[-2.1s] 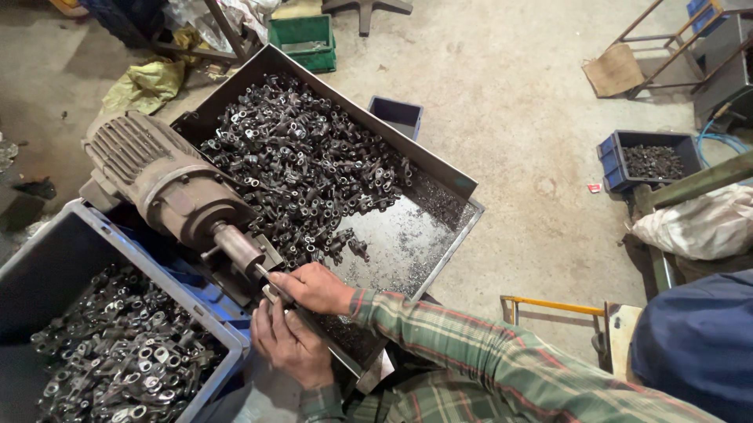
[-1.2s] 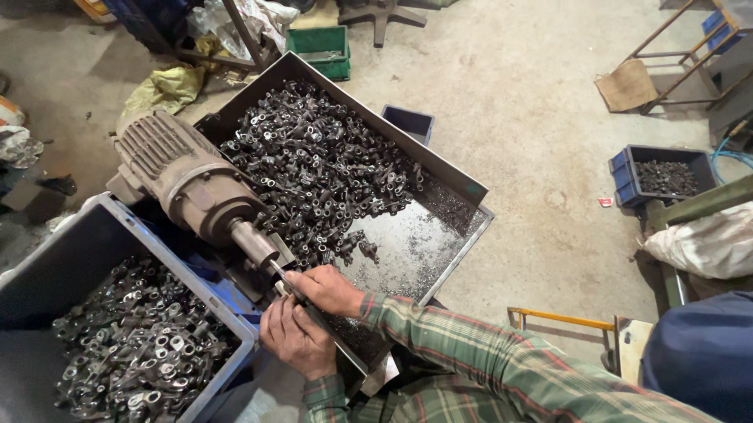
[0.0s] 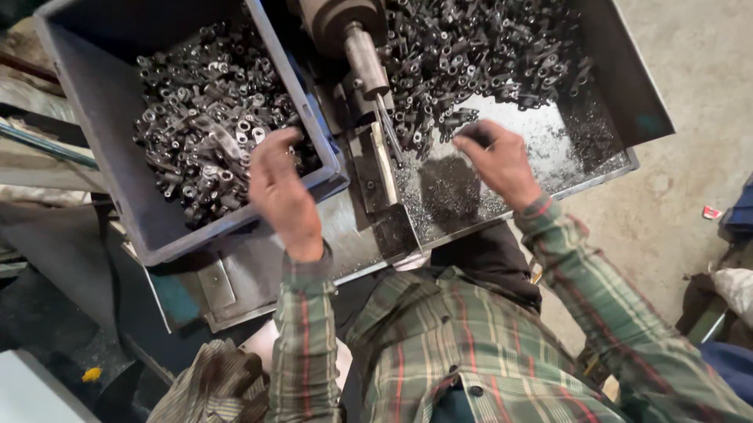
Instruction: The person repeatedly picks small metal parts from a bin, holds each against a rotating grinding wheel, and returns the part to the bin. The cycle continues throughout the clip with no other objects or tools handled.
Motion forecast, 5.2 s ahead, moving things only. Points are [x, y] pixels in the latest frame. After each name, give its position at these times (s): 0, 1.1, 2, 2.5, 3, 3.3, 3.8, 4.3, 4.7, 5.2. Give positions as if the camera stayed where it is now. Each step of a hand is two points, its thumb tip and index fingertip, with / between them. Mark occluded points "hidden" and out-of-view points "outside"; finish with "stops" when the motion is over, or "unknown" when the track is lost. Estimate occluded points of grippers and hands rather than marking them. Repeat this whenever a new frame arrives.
small metal rocker arm: [466, 129] [408, 179] [399, 167] [390, 161] [386, 153] [385, 153] [382, 147] [296, 140] hidden hidden
left hand: [276, 145]/[292, 135] [399, 185]/[357, 145] [378, 169]/[347, 151] [378, 160]/[344, 153] [370, 153]/[367, 141] [370, 163]/[369, 145] [381, 171]/[366, 147] [309, 161]/[312, 152] [377, 176]/[365, 158] [389, 178]/[371, 163]
right hand: [455, 141]/[459, 134] [415, 162]/[416, 158] [404, 178]/[401, 157] [399, 167]/[395, 152] [394, 157]/[390, 143] [393, 156]/[389, 139] [391, 152]/[391, 138] [414, 148]/[423, 122] [449, 142]/[442, 131] [445, 135]/[432, 123]

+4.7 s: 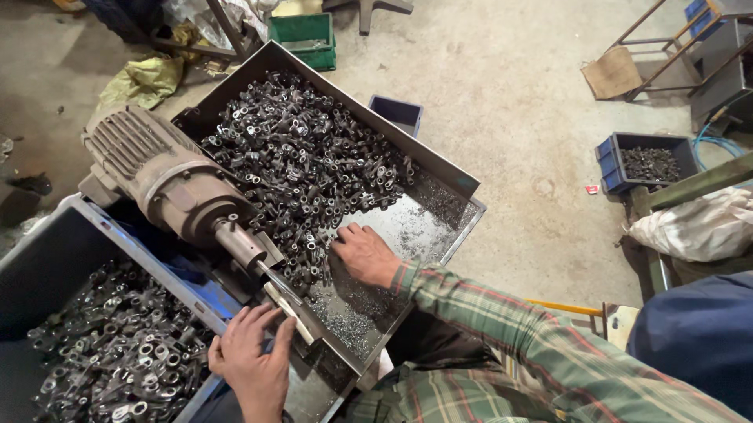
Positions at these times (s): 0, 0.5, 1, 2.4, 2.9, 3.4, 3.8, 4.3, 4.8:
small metal rocker arm: hidden [327, 242] [308, 308] [292, 278] [301, 287] [242, 311] hidden hidden hidden
small metal rocker arm: hidden hidden [345, 236] [345, 236] [345, 236] [345, 236] [334, 273] [311, 306] [282, 288]
left hand: [292, 323]/[275, 313] [305, 318]/[284, 313] [303, 324]/[292, 312] [290, 296]/[288, 291] [301, 304]/[296, 302] [227, 342]/[238, 322] [318, 318]/[290, 311] [317, 317]/[303, 312] [297, 313]/[288, 304]
right hand: [350, 255]/[340, 250] [343, 253]/[328, 249] [320, 301]/[306, 292] [288, 250]/[297, 278] [298, 259]/[314, 287] [363, 234]/[360, 222] [352, 268]/[345, 256] [330, 292]/[317, 285] [297, 291]/[309, 291]

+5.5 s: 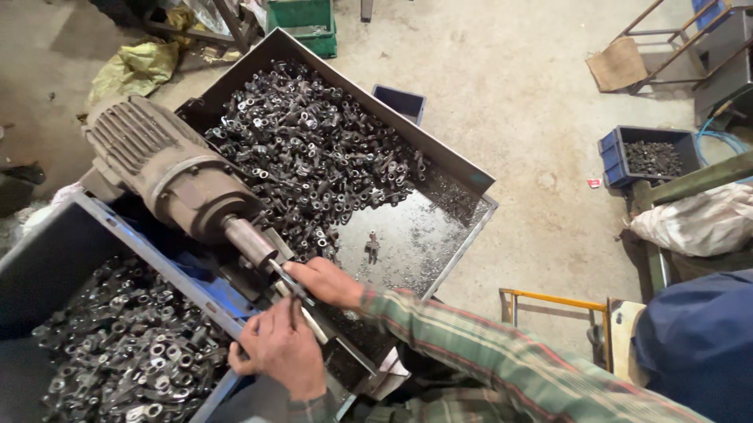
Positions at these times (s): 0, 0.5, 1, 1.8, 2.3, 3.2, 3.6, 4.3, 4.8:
small metal rocker arm: [372, 247] [372, 247] hidden hidden hidden hidden hidden [354, 280] [320, 315]
left hand: [297, 300]/[289, 298] [209, 353]/[194, 346] [254, 307]/[224, 338] [267, 343]/[228, 338] [282, 321]/[258, 318] [155, 342]/[153, 327] [216, 345]/[223, 347] [312, 326]/[283, 314] [335, 324]/[287, 310]
right hand: [289, 266]/[300, 292] [364, 257]/[364, 239] [378, 256]/[368, 245] [377, 264]/[373, 254] [375, 270]/[367, 255] [386, 269]/[370, 246] [385, 244]/[376, 241] [368, 268]/[357, 268] [340, 301]/[336, 297]

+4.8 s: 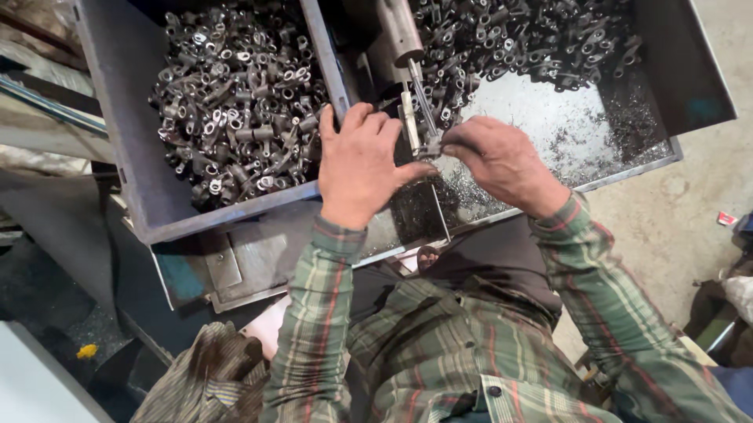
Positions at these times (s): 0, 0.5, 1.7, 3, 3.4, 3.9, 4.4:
small metal rocker arm: [429, 150] [430, 145] [423, 121] [432, 145] [428, 134] [423, 115] [421, 116]
left hand: [434, 172]/[393, 128] [422, 160]/[393, 143] [422, 146]/[410, 125] [427, 157]/[411, 144] [414, 146]/[409, 142] [404, 135]/[405, 121] [415, 132]/[406, 123]
right hand: [450, 153]/[448, 146] [447, 141]/[446, 132] [438, 119]/[437, 113] [450, 145]/[447, 124] [448, 136]/[442, 117] [437, 115]/[435, 99] [436, 115]/[435, 99]

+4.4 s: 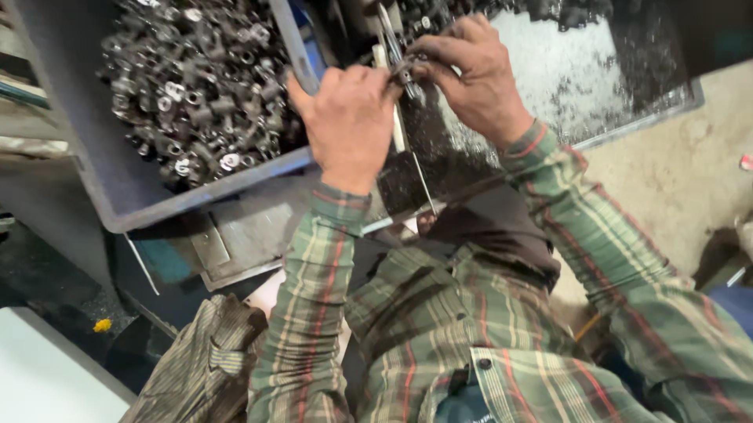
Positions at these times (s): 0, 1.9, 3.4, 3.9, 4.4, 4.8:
small metal rocker arm: [402, 72] hidden [404, 92] [407, 100] [404, 97] [390, 99]
left hand: [396, 91]/[385, 81] [415, 109]/[398, 101] [404, 109]/[388, 69] [411, 117]/[382, 84] [393, 110]/[387, 88] [377, 110]/[369, 90]
right hand: [419, 69]/[417, 49] [448, 95]/[446, 67] [420, 82]/[415, 80] [426, 107]/[418, 88] [425, 104]/[416, 87] [408, 106]/[404, 90]

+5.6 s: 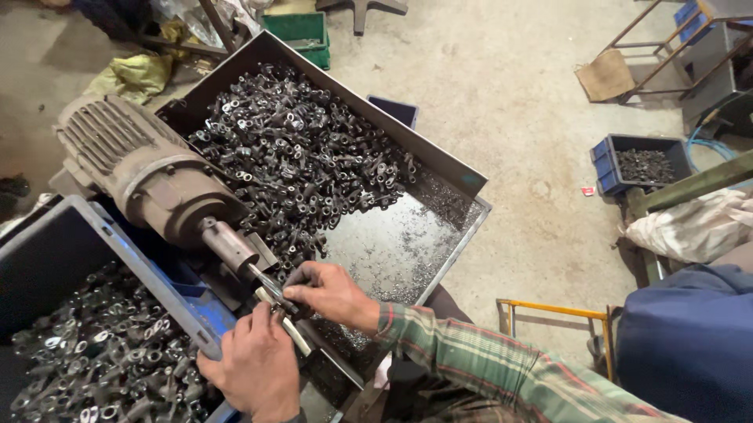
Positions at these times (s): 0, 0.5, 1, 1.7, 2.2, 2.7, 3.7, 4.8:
small metal rocker arm: [284, 302] [283, 301] [302, 320] hidden hidden hidden hidden hidden
small metal rocker arm: hidden hidden hidden hidden hidden [352, 195] [307, 315] [295, 296]
left hand: [274, 317]/[263, 309] [276, 316]/[263, 303] [293, 331]/[283, 324] [243, 327]/[238, 318] [221, 334]/[254, 330] [279, 317]/[267, 311] [311, 326]/[287, 320] [292, 313]/[277, 304]
right hand: [288, 292]/[288, 290] [287, 286]/[289, 285] [303, 304]/[305, 304] [344, 209]/[339, 196] [359, 203]/[349, 182] [343, 203]/[348, 191] [319, 298]/[315, 295] [299, 273]/[296, 298]

